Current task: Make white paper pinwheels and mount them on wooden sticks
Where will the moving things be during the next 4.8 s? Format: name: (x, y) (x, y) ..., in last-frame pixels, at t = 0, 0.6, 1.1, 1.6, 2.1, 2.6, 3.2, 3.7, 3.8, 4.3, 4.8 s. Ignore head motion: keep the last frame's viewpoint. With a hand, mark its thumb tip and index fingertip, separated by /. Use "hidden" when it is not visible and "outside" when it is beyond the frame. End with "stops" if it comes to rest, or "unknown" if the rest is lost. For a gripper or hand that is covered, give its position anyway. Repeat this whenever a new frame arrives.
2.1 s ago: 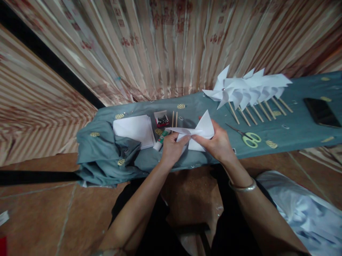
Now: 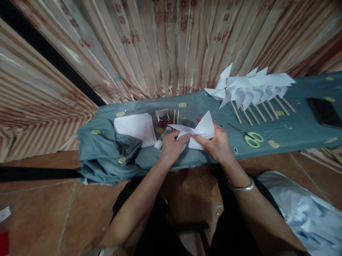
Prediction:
white paper pinwheel: (194, 134) (194, 135) (194, 134) (195, 135) (211, 129) (215, 144) (223, 163) (235, 140) (246, 134) (265, 135) (270, 137)
wooden stick: (178, 119) (178, 119) (178, 119) (178, 119) (178, 119) (178, 119) (178, 119) (178, 119) (178, 119) (180, 126) (182, 126)
left hand: (190, 135)/(189, 137) (190, 136)/(189, 140) (191, 137)/(190, 138) (193, 139)/(191, 138) (190, 125)/(190, 127) (210, 142)/(209, 141) (221, 156)/(222, 161) (204, 145)/(204, 134) (185, 125)/(188, 124) (179, 130)/(179, 125) (177, 130)/(178, 127)
right hand: (193, 135)/(196, 122) (192, 135)/(195, 124) (191, 135)/(195, 126) (193, 137)/(196, 128) (210, 130)/(214, 122) (215, 143)/(215, 128) (226, 164)/(231, 141) (232, 141)/(233, 129) (244, 135)/(249, 123) (263, 136)/(267, 123) (266, 138)/(271, 124)

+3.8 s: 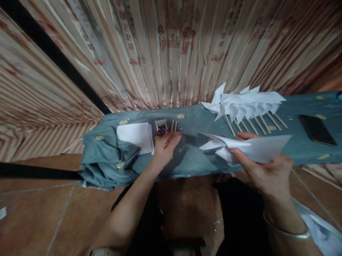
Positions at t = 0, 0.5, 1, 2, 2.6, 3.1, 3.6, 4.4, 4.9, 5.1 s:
white paper pinwheel: (232, 147) (247, 149) (250, 152) hidden hidden (234, 167) (233, 167) (222, 150) (209, 148) (209, 148)
wooden stick: (175, 127) (176, 137) (178, 136) (204, 148) (219, 153) (219, 153) (220, 153) hidden hidden hidden
left hand: (179, 136)/(183, 135) (176, 140)/(177, 135) (174, 139)/(176, 137) (196, 156)/(196, 155) (195, 162)/(197, 166) (193, 162)/(195, 165) (192, 162)/(195, 163) (192, 164)/(199, 160) (193, 166)/(195, 165) (192, 166)/(194, 164)
right hand: (230, 148)/(235, 137) (244, 150)/(249, 139) (246, 152)/(251, 140) unknown

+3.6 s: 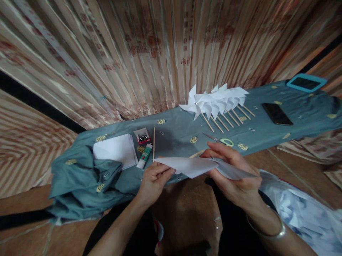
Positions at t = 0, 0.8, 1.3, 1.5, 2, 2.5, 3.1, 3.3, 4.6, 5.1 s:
white paper pinwheel: (208, 167) (199, 150) (190, 150) (190, 150) (183, 149) (180, 156) (180, 153) (179, 154) stops
wooden stick: (193, 156) hidden hidden hidden hidden (181, 198) (180, 198) (180, 198) (180, 192) (184, 191)
left hand: (174, 168)/(178, 169) (175, 170)/(181, 165) (178, 172)/(180, 170) (177, 172)/(179, 169) (175, 173)/(176, 171) (180, 183)/(184, 186) (183, 183)/(185, 182) (183, 184)/(186, 185) (188, 186)/(190, 187) (191, 186)/(191, 186)
right hand: (206, 165)/(207, 145) (198, 153)/(201, 144) (191, 153)/(191, 145) (190, 153)/(191, 145) (183, 153)/(184, 146) (182, 160)/(181, 151) (181, 157)/(181, 150) (179, 157)/(182, 152) (182, 158)/(186, 149) unknown

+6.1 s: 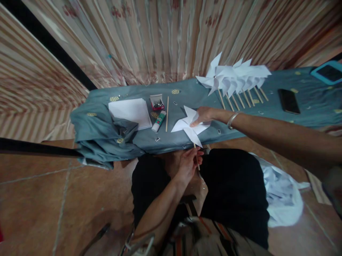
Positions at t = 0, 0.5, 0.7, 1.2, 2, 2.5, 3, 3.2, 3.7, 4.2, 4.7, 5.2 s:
white paper pinwheel: (190, 125) (192, 124) (194, 124) (196, 115) (206, 71) (188, 74) (192, 74) (192, 76) (193, 75) (200, 80) (204, 82) (208, 81)
wooden stick: (195, 149) (195, 149) (197, 149) (198, 143) (207, 104) (194, 106) (197, 106) (197, 106) (197, 106) (201, 110) (204, 113) (207, 113)
left hand: (200, 147)/(201, 149) (199, 146)/(199, 148) (201, 146)/(201, 148) (204, 140)/(203, 142) (211, 102)/(214, 102) (199, 103)/(199, 105) (202, 105)/(200, 107) (204, 108)/(200, 108) (206, 110)/(200, 109) (209, 114)/(204, 113) (211, 116)/(205, 115) (214, 116)/(208, 116)
right hand: (191, 128)/(195, 120) (190, 123)/(197, 120) (189, 116)/(198, 120) (219, 96)/(218, 95) (218, 98)/(211, 104) (205, 115)/(200, 123) (198, 126)/(200, 128) (200, 125)/(200, 128) (205, 116)/(202, 122) (210, 104)/(204, 106) (208, 106)/(201, 111) (207, 107)/(205, 113)

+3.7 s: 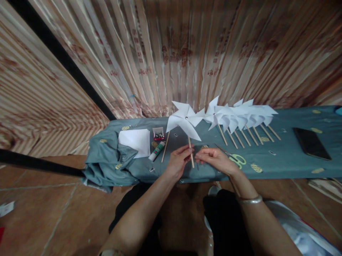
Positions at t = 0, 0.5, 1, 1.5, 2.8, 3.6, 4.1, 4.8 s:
white paper pinwheel: (186, 118) (194, 121) (197, 123) (199, 123) (204, 130) (198, 127) stops
wooden stick: (190, 144) (195, 147) (197, 151) (200, 152) (200, 156) (195, 151) stops
left hand: (196, 149)/(193, 146) (201, 153)/(198, 150) (203, 155)/(199, 152) (206, 156)/(202, 154) (204, 165)/(201, 164) (201, 162)/(198, 160) stops
right hand: (196, 154)/(196, 159) (204, 142)/(200, 143) (200, 145)/(196, 148) (198, 146)/(199, 150) (228, 134)/(225, 130) (217, 137)/(213, 138) (213, 138)/(209, 140) (208, 140)/(203, 142)

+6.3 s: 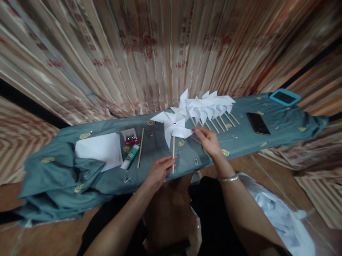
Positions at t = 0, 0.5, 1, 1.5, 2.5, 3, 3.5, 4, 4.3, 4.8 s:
right hand: (195, 129)/(191, 130) (192, 132)/(189, 134) (189, 135)/(186, 138) (187, 137)/(185, 141) (184, 138)/(183, 145) (181, 140)/(181, 148) (179, 141)/(176, 147) (202, 126)/(198, 128) (198, 127)/(195, 127) (194, 128)/(190, 131)

